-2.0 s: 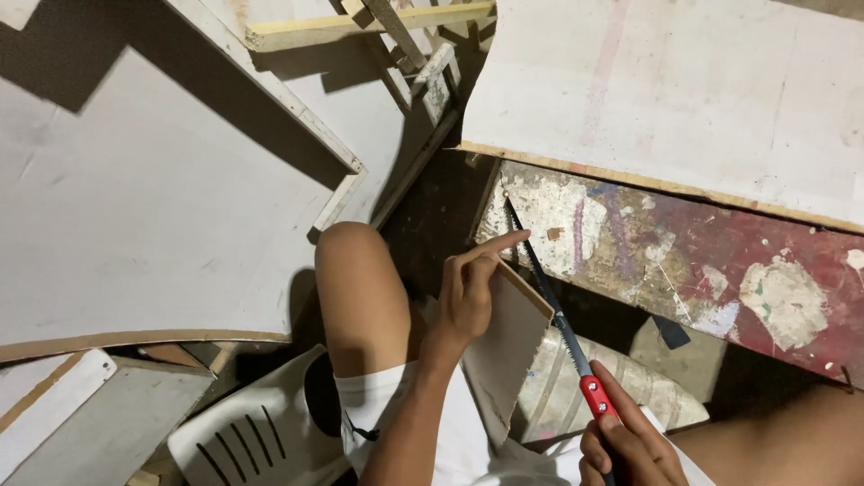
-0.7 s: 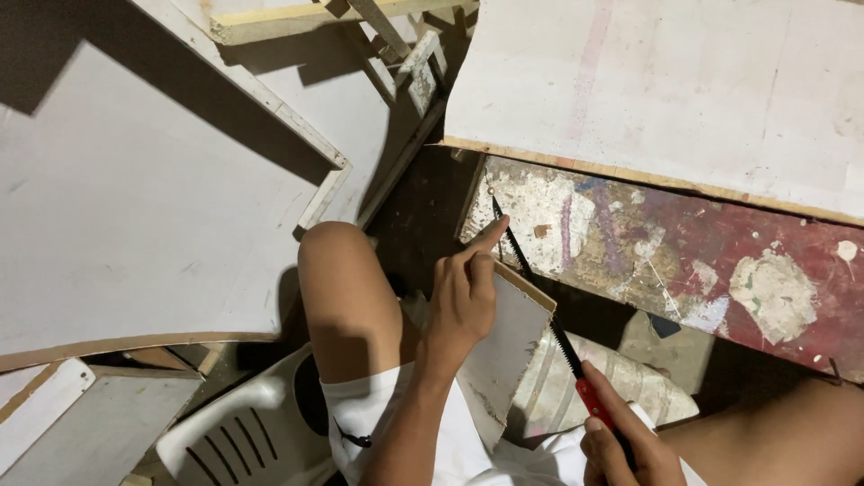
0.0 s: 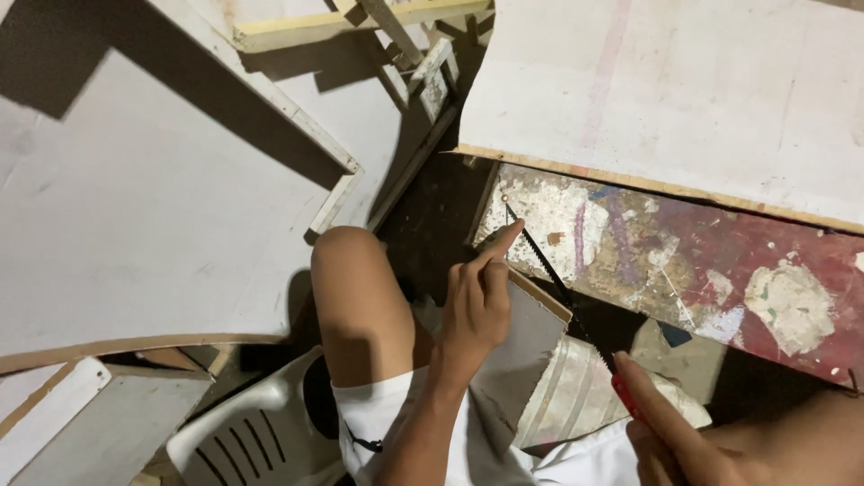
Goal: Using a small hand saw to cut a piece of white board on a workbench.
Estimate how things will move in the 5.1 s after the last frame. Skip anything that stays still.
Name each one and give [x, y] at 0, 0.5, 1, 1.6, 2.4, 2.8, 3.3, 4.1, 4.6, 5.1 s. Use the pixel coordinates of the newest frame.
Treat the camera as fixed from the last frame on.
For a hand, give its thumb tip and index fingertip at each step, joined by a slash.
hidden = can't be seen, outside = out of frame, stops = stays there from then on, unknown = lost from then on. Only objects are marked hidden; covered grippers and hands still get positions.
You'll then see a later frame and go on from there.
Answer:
red-handled hand saw: [594, 343] [588, 343] [597, 338] [608, 332] [599, 335] [653, 294] [617, 303] [650, 284] [634, 310] [602, 327]
small white board piece with tan edge: [518, 348] [528, 345] [522, 348] [526, 351] [534, 347] [541, 351] [539, 347] [538, 349] [533, 350] [523, 354]
left hand: [491, 272]/[501, 293] [501, 271]/[508, 292] [495, 266]/[523, 237] [500, 264]/[520, 245] [510, 254]/[533, 218] [525, 258]/[547, 225] [522, 259]/[532, 260] [525, 261]/[534, 274] [518, 255]/[545, 226] [505, 254]/[534, 225]
right hand: [648, 420]/[632, 353] [622, 438]/[618, 369] unknown

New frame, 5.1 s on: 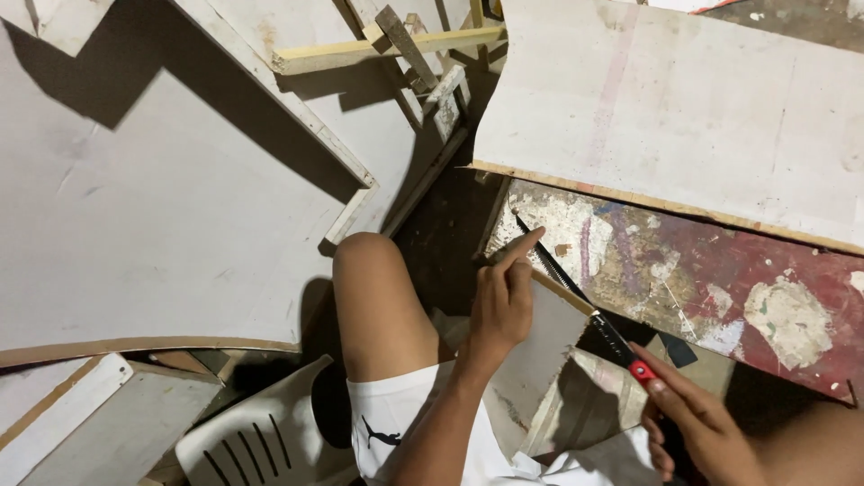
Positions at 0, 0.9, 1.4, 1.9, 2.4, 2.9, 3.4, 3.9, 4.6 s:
red-handled hand saw: [610, 335] [583, 329] [589, 337] [583, 326] [577, 329] [570, 338] [609, 346] [649, 360] [573, 360]
small white board piece with tan edge: [536, 354] [502, 354] [503, 352] [505, 349] [501, 345] [488, 346] [501, 343] [556, 327] [549, 343]
left hand: [520, 259]/[547, 233] [467, 260]/[496, 245] [466, 260]/[496, 244] [467, 257]/[497, 244] [459, 258]/[488, 257] [437, 264]/[449, 284] [462, 253]/[471, 265] [488, 255]/[488, 257] [493, 263]/[492, 270]
right hand: [651, 391]/[634, 345] [614, 386]/[611, 348] [623, 392]/[603, 371] [613, 370]/[595, 367] [605, 370]/[574, 385] [599, 376]/[573, 387] [633, 401]/[605, 409] [652, 433]/[631, 411] [595, 439]/[595, 384]

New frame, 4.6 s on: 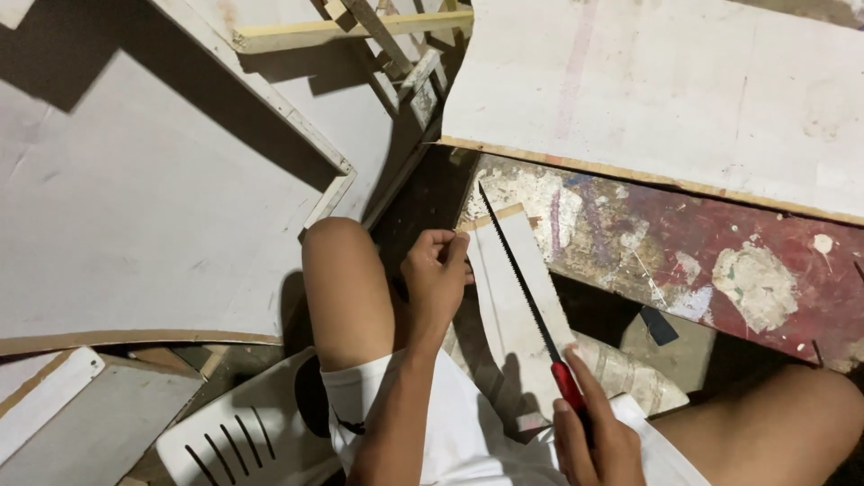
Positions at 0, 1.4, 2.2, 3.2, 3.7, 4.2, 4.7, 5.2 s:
red-handled hand saw: [543, 328] [505, 298] [500, 265] [461, 213] [452, 213] [496, 218] [549, 173] [500, 227]
small white board piece with tan edge: [520, 313] [486, 303] [488, 270] [475, 256] [474, 262] [496, 275] [510, 252] [481, 280]
left hand: [463, 236]/[462, 243] [462, 265]/[449, 296] [461, 275]/[460, 293] [451, 275]/[448, 294] [451, 275]/[445, 296] [470, 285]/[459, 302] [490, 242]/[483, 249] [467, 245]/[459, 252]
right hand: [563, 404]/[565, 351] [526, 370]/[520, 311] [519, 334]/[516, 278] [475, 272]/[474, 222] [466, 276]/[468, 226] [528, 265]/[526, 230] [582, 244]/[581, 197] [532, 297]/[539, 250]

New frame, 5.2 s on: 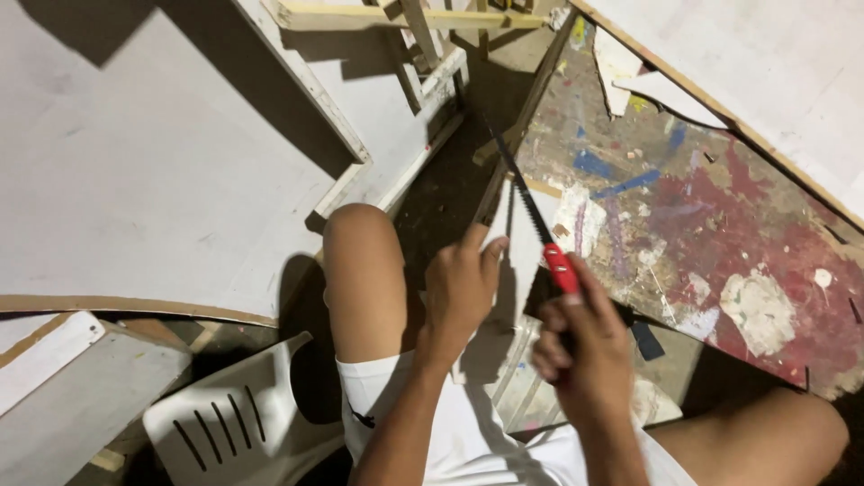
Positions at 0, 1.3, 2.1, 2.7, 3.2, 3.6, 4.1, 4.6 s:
red-handled hand saw: [540, 227] [547, 235] [548, 193] [492, 144] [514, 197] [524, 172] [528, 205] [553, 184]
small white board piece with tan edge: [510, 277] [511, 208] [510, 204] [508, 200] [516, 202] [522, 200] [517, 200] [515, 197]
left hand: [501, 241]/[489, 247] [491, 204]/[476, 192] [495, 204]/[472, 182] [484, 201]/[467, 179] [494, 201]/[474, 184] [497, 199]/[476, 179] stops
right hand: [568, 297]/[575, 253] [571, 321]/[576, 259] [561, 256]/[562, 209] [512, 192]/[505, 165] [533, 275]/[536, 220] [546, 233]/[541, 197] [546, 278]/[544, 218] [581, 237]/[577, 195]

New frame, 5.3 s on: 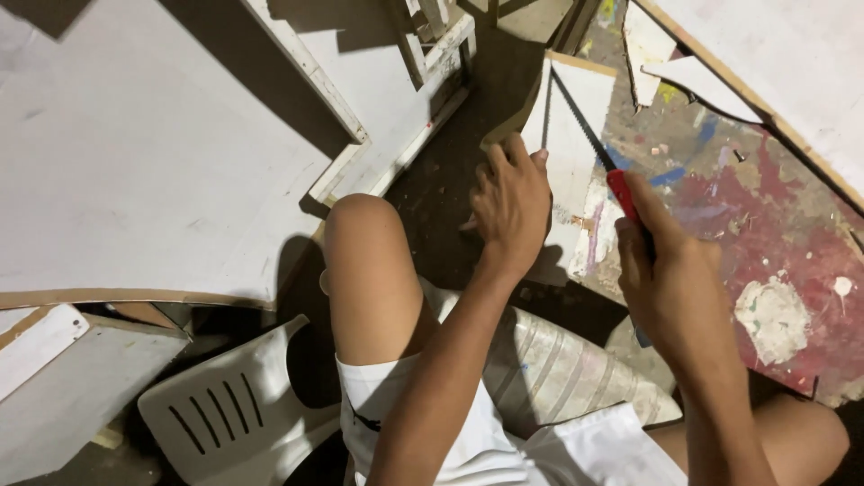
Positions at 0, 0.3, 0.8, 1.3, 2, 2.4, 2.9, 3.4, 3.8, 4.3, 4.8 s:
red-handled hand saw: [603, 157] [594, 167] [603, 170] [600, 176] [588, 183] [653, 206] [606, 225] [602, 197] [613, 193] stops
right hand: [629, 228]/[630, 172] [615, 243]/[615, 183] [629, 241]/[626, 187] [617, 254]/[619, 196] [596, 274]/[612, 213] [670, 314]/[688, 248] [627, 319]/[637, 258] [622, 290]/[633, 224] [641, 287]/[647, 224] [636, 294]/[644, 226] [633, 286]/[641, 221]

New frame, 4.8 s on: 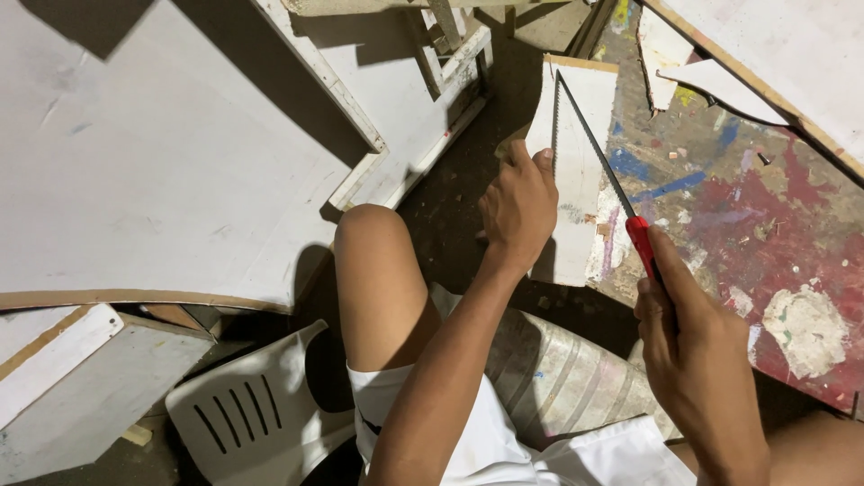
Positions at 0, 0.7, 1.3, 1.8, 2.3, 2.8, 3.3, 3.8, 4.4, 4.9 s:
red-handled hand saw: [622, 198] [636, 196] [636, 188] [632, 188] [628, 182] [631, 177] [632, 169] [599, 108] [606, 137] [598, 156]
left hand: [547, 152]/[531, 159] [546, 155]/[524, 153] [550, 151]/[517, 151] [547, 149]/[522, 150] [550, 150]/[517, 148] [572, 160]/[517, 144] [569, 165]/[526, 158] [549, 161]/[520, 172] [548, 153]/[523, 159] [538, 136]/[525, 154]
right hand: [646, 292]/[654, 226] [653, 289]/[655, 219] [663, 269]/[656, 213] [657, 263]/[655, 208] [658, 256]/[651, 204] [660, 252]/[651, 196] [664, 251]/[656, 187] [627, 177]/[610, 139] [621, 223]/[621, 156] [609, 223]/[603, 168]

